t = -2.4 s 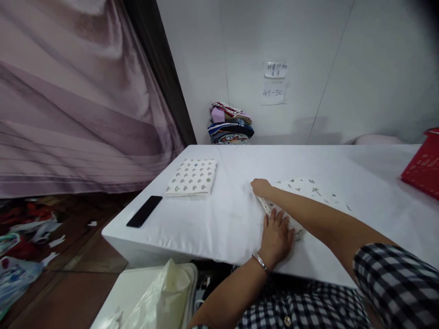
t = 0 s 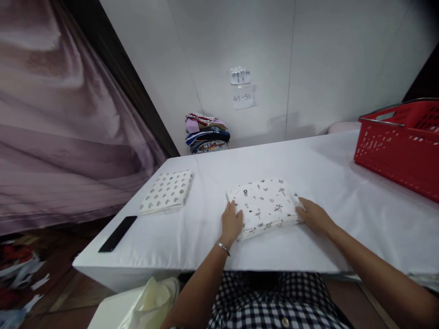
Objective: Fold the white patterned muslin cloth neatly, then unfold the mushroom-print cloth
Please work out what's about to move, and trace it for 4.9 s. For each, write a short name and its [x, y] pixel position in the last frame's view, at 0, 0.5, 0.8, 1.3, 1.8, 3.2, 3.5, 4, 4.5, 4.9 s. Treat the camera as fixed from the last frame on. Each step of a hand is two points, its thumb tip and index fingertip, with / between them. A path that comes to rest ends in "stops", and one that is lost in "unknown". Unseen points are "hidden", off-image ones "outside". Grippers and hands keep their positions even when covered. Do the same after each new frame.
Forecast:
left hand: [239, 211]/[234, 201] [244, 215]/[240, 205] [237, 211]/[233, 202] [229, 197]/[228, 196] [231, 190]/[229, 194] [227, 187]/[228, 192] [227, 198]/[226, 202] [225, 210]/[223, 213] [220, 211]/[221, 221] [222, 217]/[220, 224]

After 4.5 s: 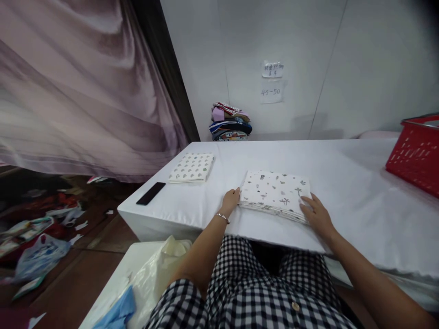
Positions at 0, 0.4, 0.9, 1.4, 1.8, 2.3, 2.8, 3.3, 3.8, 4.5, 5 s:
left hand: [239, 188]/[239, 197] [240, 194]/[238, 199] [241, 191]/[239, 193] [254, 193]/[250, 184] [254, 193]/[251, 184] [254, 193]/[251, 184] [254, 201]/[253, 192] [254, 180]/[252, 174] [253, 181]/[251, 174] [250, 176]/[249, 173] [247, 182]/[248, 181]
right hand: [301, 204]/[300, 198] [301, 204]/[300, 199] [301, 204]/[300, 198] [298, 199]/[298, 192] [288, 186]/[292, 179] [294, 198]/[295, 190] [312, 214]/[307, 202] [282, 216]/[280, 201] [253, 219]/[250, 202] [302, 214]/[295, 205] [303, 202]/[293, 194]

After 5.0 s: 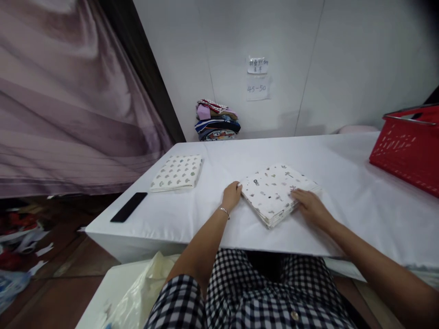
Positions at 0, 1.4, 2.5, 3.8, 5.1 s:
left hand: [241, 185]/[241, 184] [241, 200]/[246, 194] [240, 200]/[248, 198] [295, 226]/[294, 220] [297, 217]/[296, 214]
right hand: [300, 203]/[289, 194] [296, 231]/[289, 222] [295, 234]/[286, 224] unknown

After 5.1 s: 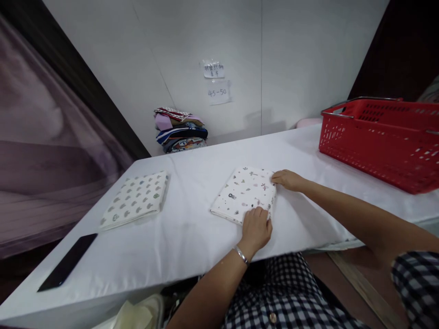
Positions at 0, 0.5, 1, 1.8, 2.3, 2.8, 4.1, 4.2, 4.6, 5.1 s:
white patterned muslin cloth: [246, 192] [247, 193] [247, 192] [250, 195] [255, 194] [252, 193] [256, 198] stops
left hand: [268, 221]/[268, 219] [270, 222]/[268, 219] [276, 217]/[269, 205] [250, 220]/[251, 212] [237, 218]/[232, 212] [237, 203]/[233, 194] [237, 179]/[234, 173] [237, 179]/[234, 173] [235, 182]/[232, 176] [236, 197]/[231, 196]

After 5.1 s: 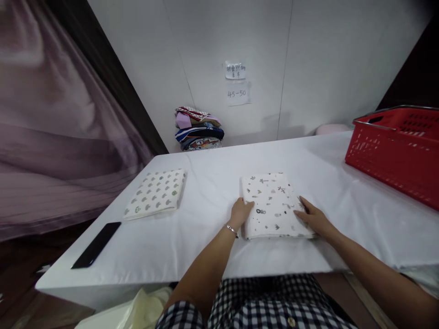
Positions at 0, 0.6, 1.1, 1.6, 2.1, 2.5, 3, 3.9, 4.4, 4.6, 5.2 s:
white patterned muslin cloth: [273, 205] [259, 201] [259, 201] [259, 204] stops
left hand: [253, 202]/[247, 201] [240, 205]/[233, 202] [244, 225]/[237, 215] [249, 245]/[248, 237] [245, 245]/[247, 243] [246, 244]/[246, 240] stops
right hand: [295, 208]/[298, 196] [277, 197]/[278, 184] [291, 211]/[289, 201] [291, 211]/[290, 200] [291, 211]/[289, 200] [291, 210]/[289, 201] [291, 211]/[289, 201] [305, 213]/[301, 214] [299, 216]/[300, 219] [296, 217]/[298, 219] [295, 219]/[295, 219]

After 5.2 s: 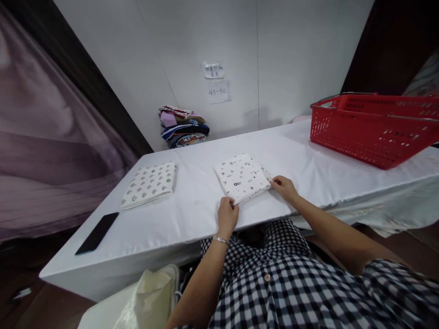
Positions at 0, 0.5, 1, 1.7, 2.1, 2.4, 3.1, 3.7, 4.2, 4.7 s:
left hand: [234, 207]/[234, 204] [234, 206]/[235, 203] [234, 206]/[235, 203] [235, 206]/[235, 203] [234, 206]/[235, 203] [234, 206]/[235, 202] [235, 206]/[235, 202] [235, 207]/[235, 203] [233, 199]/[228, 193] [227, 176]/[223, 172]
right hand: [272, 183]/[272, 184] [275, 181]/[278, 185] [274, 182]/[276, 184] [275, 181]/[277, 183] [275, 182]/[276, 183] [274, 182]/[276, 182] [275, 179]/[275, 180] [275, 180]/[273, 180] [274, 179]/[272, 178] [264, 181]/[266, 175]

